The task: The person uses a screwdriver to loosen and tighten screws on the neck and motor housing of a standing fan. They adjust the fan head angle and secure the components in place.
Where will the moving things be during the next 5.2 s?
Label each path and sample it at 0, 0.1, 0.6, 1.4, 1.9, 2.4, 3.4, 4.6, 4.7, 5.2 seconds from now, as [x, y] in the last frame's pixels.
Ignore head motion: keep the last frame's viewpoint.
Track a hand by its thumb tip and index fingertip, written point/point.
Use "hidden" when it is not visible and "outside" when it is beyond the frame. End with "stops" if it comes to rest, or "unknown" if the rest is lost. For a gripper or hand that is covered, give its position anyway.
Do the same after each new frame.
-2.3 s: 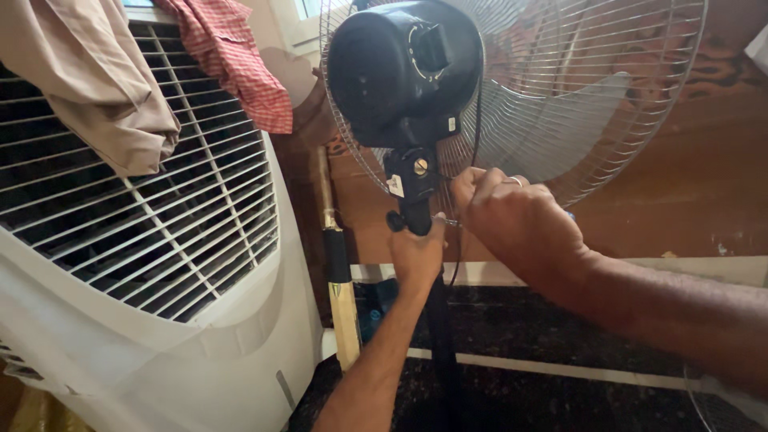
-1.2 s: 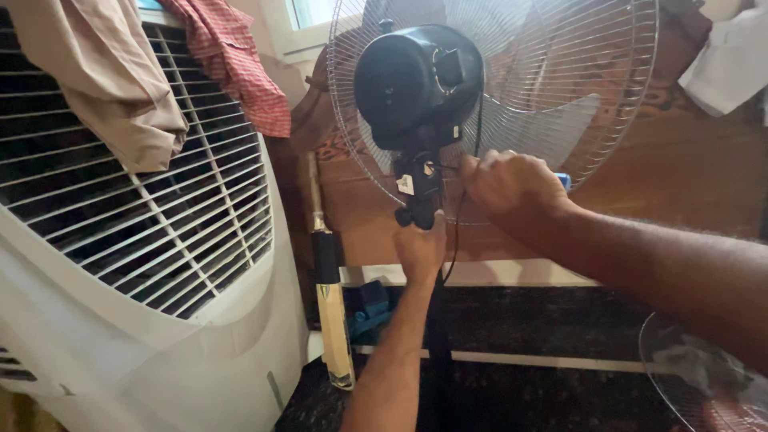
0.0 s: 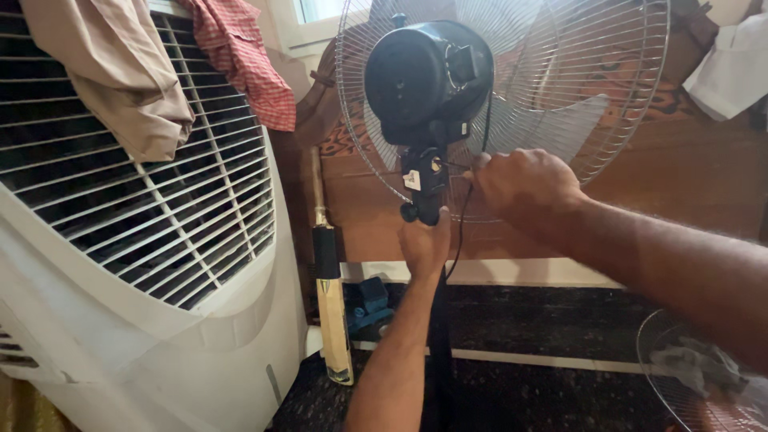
blue-handled screwdriver: [498, 174] [497, 175] [501, 170] [504, 181] [505, 178] [505, 167] [499, 170] [526, 136] [528, 131] [543, 145]
black standing fan: [428, 89] [427, 90] [430, 90] [429, 90] [430, 91] [436, 90] [436, 90] [457, 91] [460, 88] [462, 85]
left hand: [443, 209]/[432, 209] [443, 209]/[432, 206] [444, 210]/[431, 212] [445, 213]/[434, 211] [445, 211]/[435, 212] [445, 211]/[437, 215] [445, 211]/[435, 215] [459, 204]/[452, 216] [462, 201]/[455, 209] [475, 202]/[452, 207]
right hand: [473, 185]/[495, 175] [473, 185]/[496, 175] [486, 178]/[502, 172] [479, 190]/[506, 182] [484, 191]/[501, 180] [496, 174]/[503, 170] [479, 181]/[498, 179] [499, 148]/[511, 150] [504, 146]/[509, 147] [509, 154]/[530, 151]

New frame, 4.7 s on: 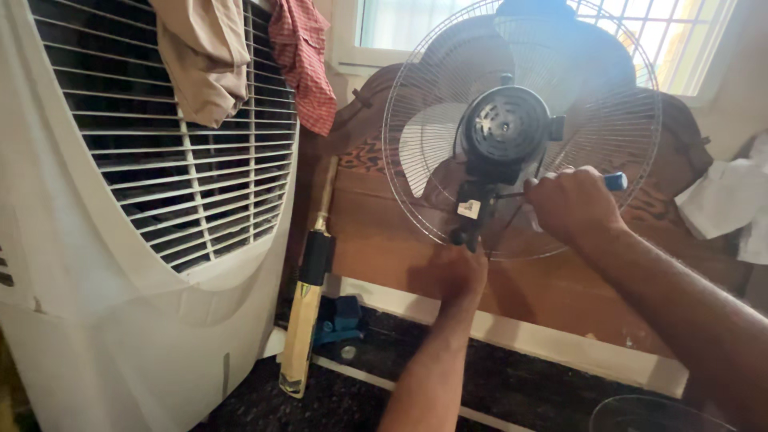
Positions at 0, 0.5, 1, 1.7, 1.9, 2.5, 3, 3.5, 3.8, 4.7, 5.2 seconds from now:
blue-handled screwdriver: [559, 188] [574, 203] [590, 131] [577, 104] [583, 49] [526, 64] [522, 59] [521, 70] [517, 73] [537, 98] [552, 283]
left hand: [479, 234]/[468, 240] [491, 238]/[466, 238] [490, 242]/[466, 245] [484, 242]/[467, 246] [488, 244]/[468, 246] [490, 245]/[480, 254] [488, 245]/[474, 252] [489, 246]/[477, 252] [489, 247]/[478, 251] [492, 247]/[475, 247] [494, 249]/[481, 257]
right hand: [535, 196]/[537, 197] [543, 203]/[559, 205] [560, 139]/[588, 118] [545, 101]/[564, 102] [569, 41]/[561, 69] [496, 68]/[522, 70] [500, 65]/[519, 69] [505, 72]/[520, 75] [500, 73]/[520, 75] [514, 94]/[525, 72] [548, 282]/[562, 257]

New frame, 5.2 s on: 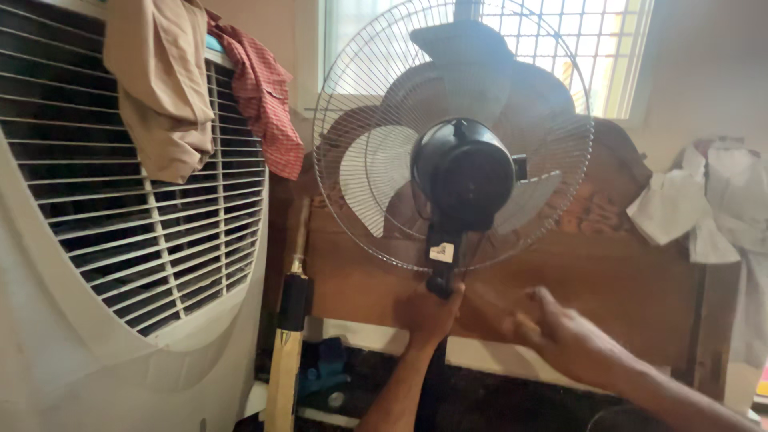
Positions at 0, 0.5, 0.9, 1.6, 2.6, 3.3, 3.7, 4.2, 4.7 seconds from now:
blue-handled screwdriver: [518, 317] [526, 236] [520, 229] [516, 206] [519, 215] [482, 216] [490, 208] [487, 205] [499, 211]
left hand: [461, 286]/[451, 295] [463, 284]/[450, 283] [460, 279]/[452, 283] [461, 282]/[452, 289] [475, 264]/[422, 230] [464, 260]/[420, 225] [454, 263]/[419, 224] stops
right hand: [514, 317]/[526, 289] [549, 265]/[529, 229] [535, 260]/[529, 229] [548, 242]/[524, 207] [557, 251]/[516, 208] [513, 254]/[484, 215] [529, 237]/[483, 206] [515, 237]/[479, 206] [541, 242]/[483, 197]

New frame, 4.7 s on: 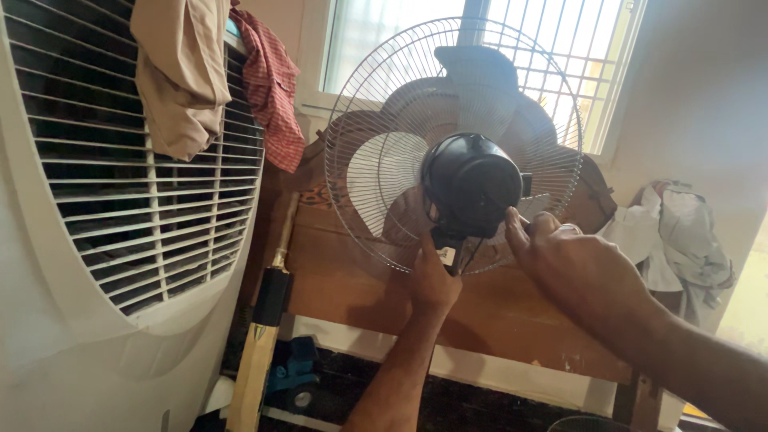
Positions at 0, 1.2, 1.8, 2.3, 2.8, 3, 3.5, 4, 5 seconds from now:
blue-handled screwdriver: [522, 220] [525, 212] [527, 209] [533, 255] [480, 255] [463, 248] [477, 223] [492, 208] [503, 205]
black standing fan: [472, 186] [469, 183] [472, 184] [477, 183] [477, 183] [477, 183] [466, 186] [456, 185] [462, 182]
left hand: [453, 266]/[428, 230] [459, 267]/[427, 229] [461, 268]/[425, 226] [467, 292]/[429, 236] [473, 308]/[461, 256] [461, 273]/[452, 243] [489, 230]/[481, 200] [502, 221]/[495, 196] [516, 216]/[503, 190]
right hand: [558, 250]/[509, 206] [541, 232]/[507, 195] [537, 222]/[523, 205] [533, 275]/[536, 279] [475, 257]/[464, 255] [477, 250]/[456, 258] [427, 249]/[456, 233] [427, 254]/[444, 245] [428, 250]/[440, 248]

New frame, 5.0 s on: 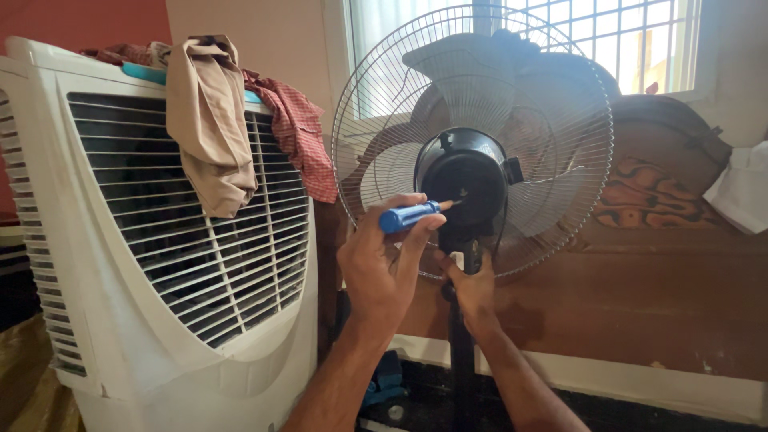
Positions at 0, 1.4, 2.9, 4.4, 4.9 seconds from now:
blue-handled screwdriver: [421, 211] [442, 206] [434, 199] stops
left hand: [438, 220]/[419, 196] [467, 215]/[438, 186] [401, 192]/[416, 233] [400, 180]/[415, 225] [398, 173]/[413, 218]
right hand: [438, 254]/[456, 250] [439, 254]/[452, 250] [439, 247]/[451, 249] [509, 390]/[518, 378] [523, 388]/[524, 371]

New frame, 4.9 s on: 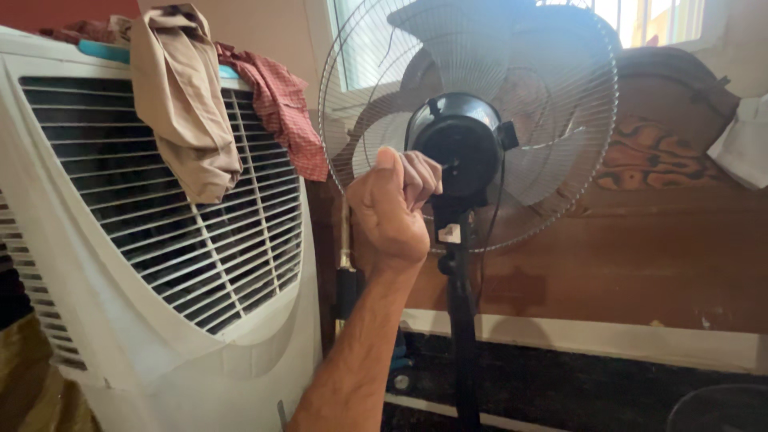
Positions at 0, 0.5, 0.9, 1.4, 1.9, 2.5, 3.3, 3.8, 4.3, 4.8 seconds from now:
blue-handled screwdriver: [420, 175] [419, 181] [418, 183] [421, 182] [422, 180] [433, 187] [440, 185] [433, 179] stops
left hand: [382, 152]/[402, 201] [380, 154]/[399, 205] [384, 160]/[403, 208] [398, 167]/[425, 202] [394, 161]/[418, 204] [406, 189]/[439, 209] [415, 185]/[432, 227] [385, 174]/[418, 214] [387, 159]/[411, 214] [400, 159]/[420, 212]
right hand: [527, 375]/[528, 357] [532, 328]/[522, 310] [480, 246]/[485, 228] [454, 236]/[456, 241] [448, 244]/[441, 270] [450, 241]/[440, 253] [459, 239]/[440, 258] stops

